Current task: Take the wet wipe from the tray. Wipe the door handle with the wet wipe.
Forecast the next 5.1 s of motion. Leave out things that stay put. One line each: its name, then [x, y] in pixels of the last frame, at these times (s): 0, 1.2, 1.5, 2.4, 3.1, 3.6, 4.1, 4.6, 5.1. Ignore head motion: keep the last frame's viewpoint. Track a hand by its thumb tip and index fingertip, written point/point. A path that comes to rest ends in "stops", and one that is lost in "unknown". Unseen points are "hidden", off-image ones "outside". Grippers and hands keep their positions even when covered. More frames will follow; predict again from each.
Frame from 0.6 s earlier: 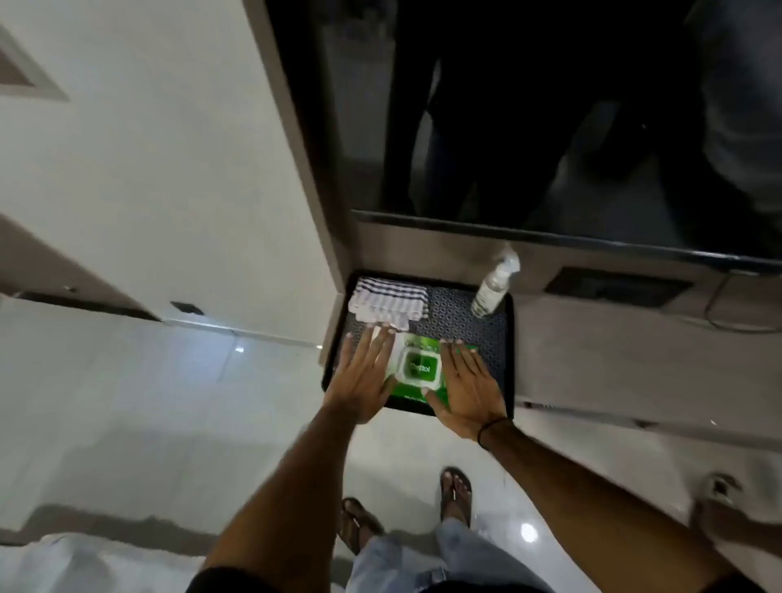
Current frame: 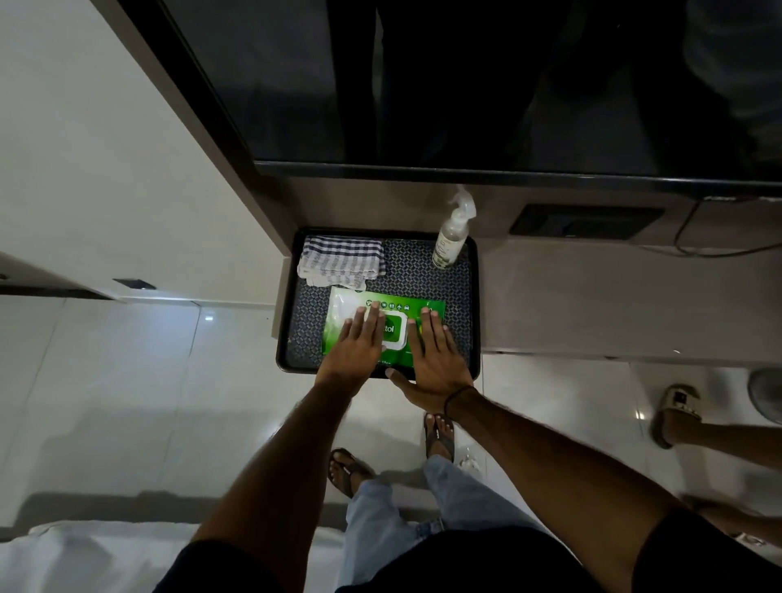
white wet wipe: hidden [385, 330] [384, 331] [131, 306] outside outside outside outside outside
green wet wipe pack with flip lid: [386, 329] [386, 331] [387, 331] [354, 360] hidden hidden hidden hidden hidden
left hand: [377, 346]/[377, 310] [378, 303]/[360, 297] [377, 303]/[360, 301] [116, 315]/[130, 317] outside outside outside outside outside
right hand: [389, 368]/[416, 320] [398, 327]/[395, 314] [397, 330]/[398, 323] [134, 301]/[140, 300] outside outside outside outside outside

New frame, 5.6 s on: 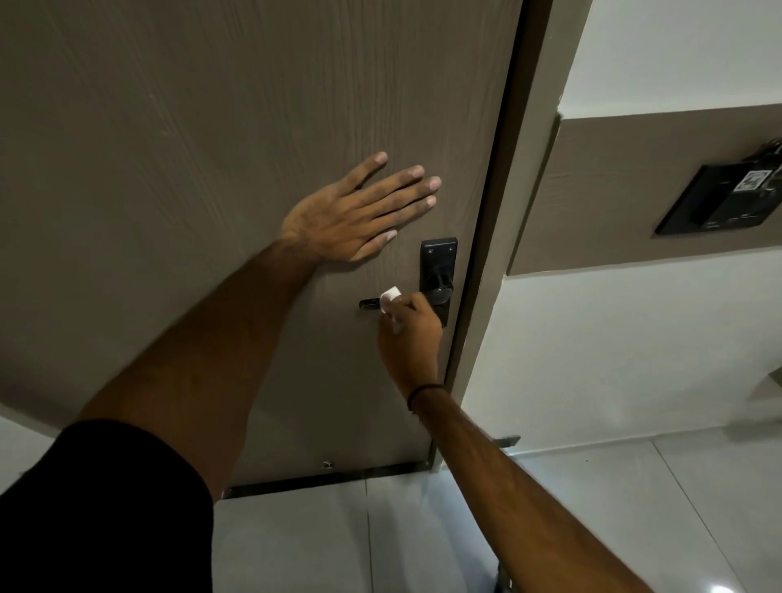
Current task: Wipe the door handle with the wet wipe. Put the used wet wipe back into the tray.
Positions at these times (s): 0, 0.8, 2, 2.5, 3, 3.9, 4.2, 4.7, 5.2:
white wet wipe: [390, 297] [397, 302] [455, 290] [430, 298] [327, 325] [509, 425] [686, 446] outside outside
left hand: [396, 236]/[433, 198] [396, 236]/[433, 198] [396, 237]/[432, 200] [397, 235]/[432, 197] [377, 231]/[407, 195] [502, 427]/[493, 418] [672, 449]/[658, 436] outside outside
right hand: [385, 313]/[388, 310] [394, 323]/[395, 313] [450, 303]/[454, 291] [425, 311]/[423, 302] [336, 321]/[334, 319] [522, 426]/[521, 423] [706, 449]/[705, 450] outside outside

